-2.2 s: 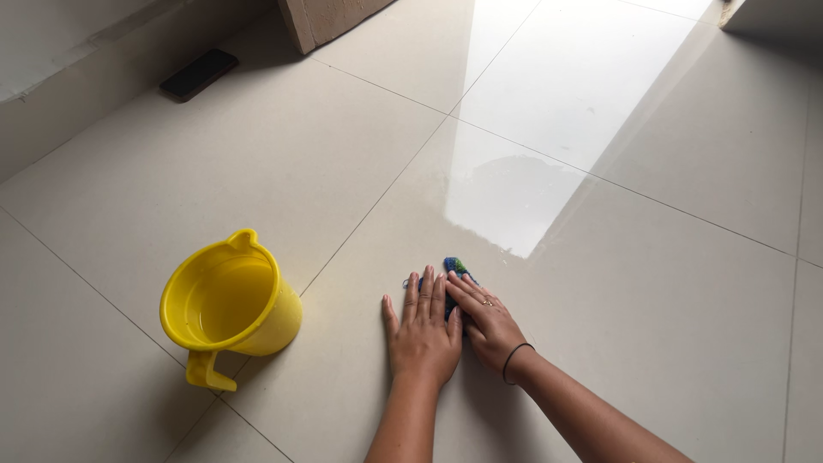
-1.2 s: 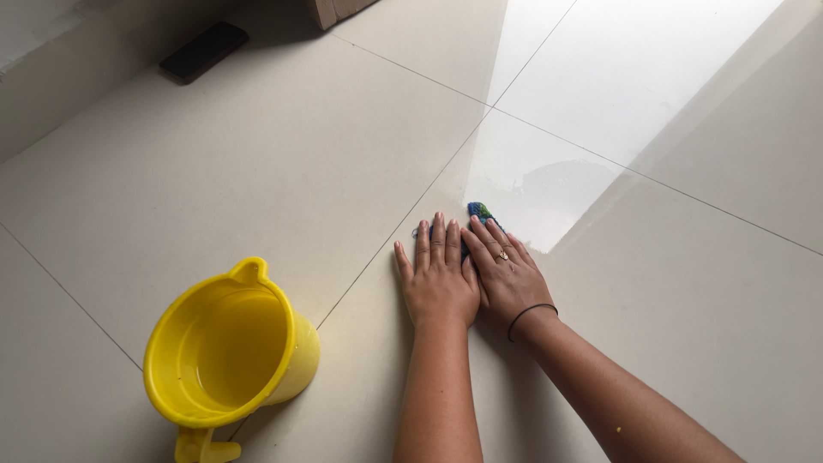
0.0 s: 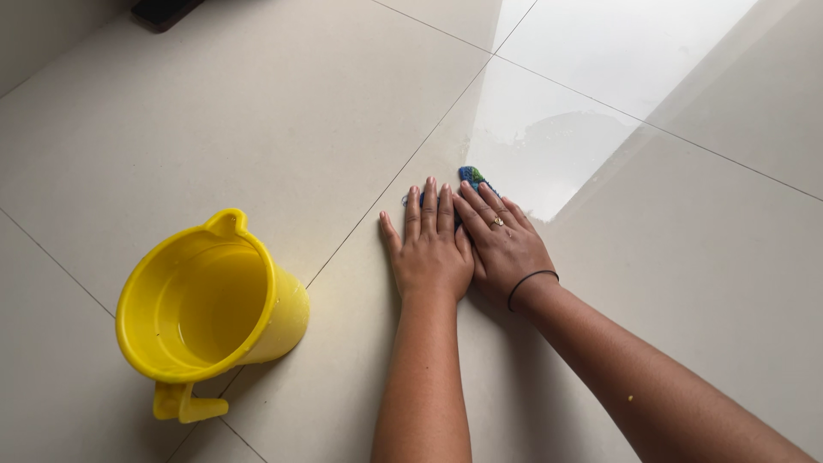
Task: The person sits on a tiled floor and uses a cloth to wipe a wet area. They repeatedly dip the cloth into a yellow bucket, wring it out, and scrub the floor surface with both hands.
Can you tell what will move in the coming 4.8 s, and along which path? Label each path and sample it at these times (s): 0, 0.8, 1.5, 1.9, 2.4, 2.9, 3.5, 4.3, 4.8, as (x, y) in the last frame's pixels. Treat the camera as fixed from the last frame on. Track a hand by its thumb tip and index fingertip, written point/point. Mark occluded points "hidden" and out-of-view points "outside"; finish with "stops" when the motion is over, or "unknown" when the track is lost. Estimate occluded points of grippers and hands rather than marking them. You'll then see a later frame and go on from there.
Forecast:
blue and green cloth: (457, 201) (528, 299) (525, 194) (530, 207) (500, 285) (476, 205) (494, 253) (542, 211) (545, 204)
left hand: (461, 227)/(446, 186) (534, 338)/(510, 288) (530, 227)/(514, 184) (531, 237)/(521, 196) (497, 326)/(484, 278) (478, 239)/(462, 197) (496, 288)/(476, 243) (541, 243)/(527, 202) (542, 233)/(527, 191)
right hand: (462, 234)/(456, 190) (536, 346)/(524, 293) (530, 229)/(526, 184) (536, 243)/(534, 200) (502, 331)/(498, 280) (480, 241)/(476, 196) (499, 295)/(492, 248) (543, 247)/(539, 201) (544, 240)/(541, 196)

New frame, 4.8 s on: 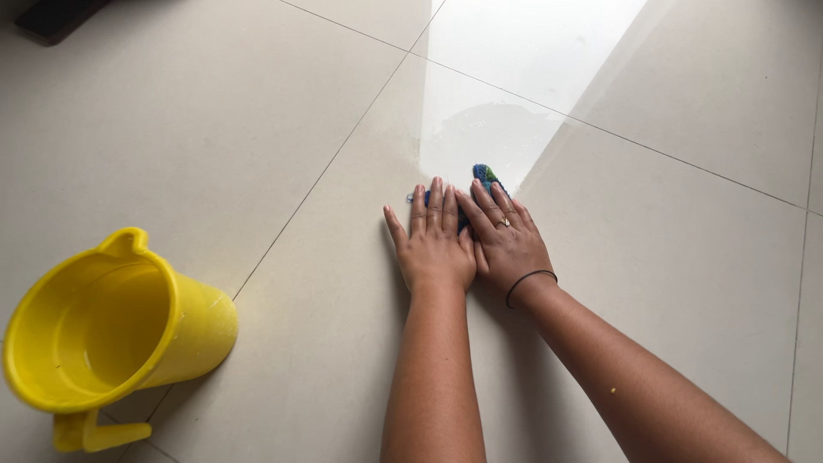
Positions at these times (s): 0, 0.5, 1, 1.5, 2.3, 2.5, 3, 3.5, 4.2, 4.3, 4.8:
blue and green cloth: (464, 198) (463, 283) (439, 203) (439, 229) (441, 224) (437, 208) (444, 269) (433, 260) (428, 219) (430, 233) (437, 277)
left hand: (465, 226)/(448, 187) (463, 320)/(447, 271) (442, 234)/(427, 193) (442, 262)/(425, 218) (448, 260)/(430, 219) (444, 239)/(426, 201) (449, 307)/(429, 260) (441, 295)/(423, 249) (435, 251)/(418, 209) (436, 266)/(419, 221) (444, 316)/(426, 265)
right hand: (466, 233)/(460, 191) (468, 327)/(458, 278) (445, 238)/(438, 196) (445, 266)/(438, 223) (448, 264)/(438, 219) (442, 243)/(434, 201) (452, 314)/(440, 265) (443, 303)/(432, 254) (438, 258)/(427, 214) (440, 272)/(429, 227) (453, 322)/(439, 273)

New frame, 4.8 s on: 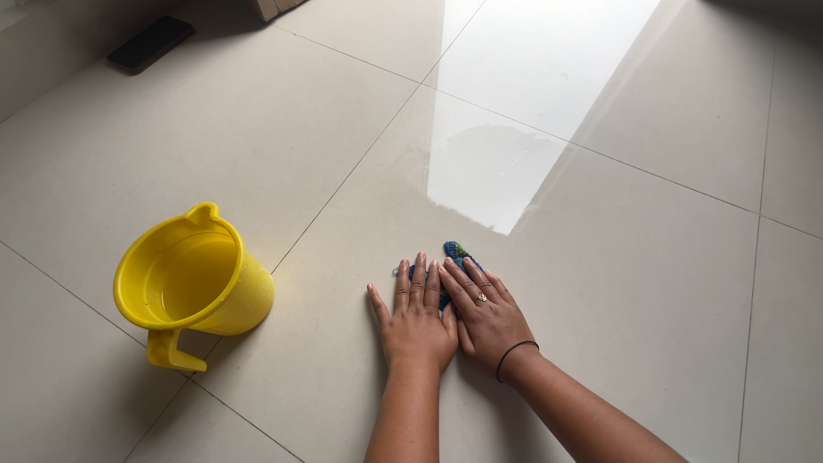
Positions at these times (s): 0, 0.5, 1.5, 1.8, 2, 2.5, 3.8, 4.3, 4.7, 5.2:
blue and green cloth: (441, 271) (434, 221) (438, 237) (435, 191) (437, 193) (524, 242) (561, 227) (575, 214) (575, 177) (571, 235)
left hand: (447, 305)/(432, 262) (440, 248)/(425, 213) (444, 267)/(430, 231) (440, 215)/(426, 183) (441, 211)/(433, 178) (531, 276)/(519, 231) (566, 257)/(559, 216) (579, 236)/(575, 202) (578, 200)/(571, 170) (574, 256)/(565, 220)
right hand: (455, 310)/(443, 267) (443, 253)/(434, 216) (446, 272)/(439, 230) (442, 218)/(435, 182) (448, 213)/(446, 177) (537, 274)/(534, 229) (572, 260)/(572, 218) (582, 238)/(586, 200) (581, 200)/(587, 168) (577, 259)/(585, 221)

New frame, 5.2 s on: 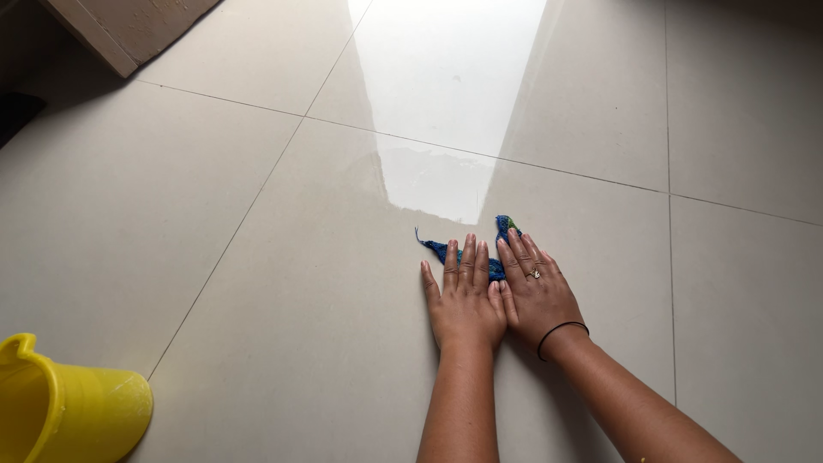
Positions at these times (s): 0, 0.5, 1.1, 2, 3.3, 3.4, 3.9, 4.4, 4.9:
blue and green cloth: (489, 257) (483, 245) (482, 216) (508, 225) (524, 227) (522, 211) (526, 209) (526, 255) (514, 195)
right hand: (499, 282)/(502, 239) (497, 272)/(494, 230) (492, 238)/(492, 201) (522, 251)/(517, 209) (541, 256)/(534, 211) (539, 239)/(533, 196) (539, 230)/(538, 191) (539, 285)/(536, 238) (526, 216)/(521, 176)

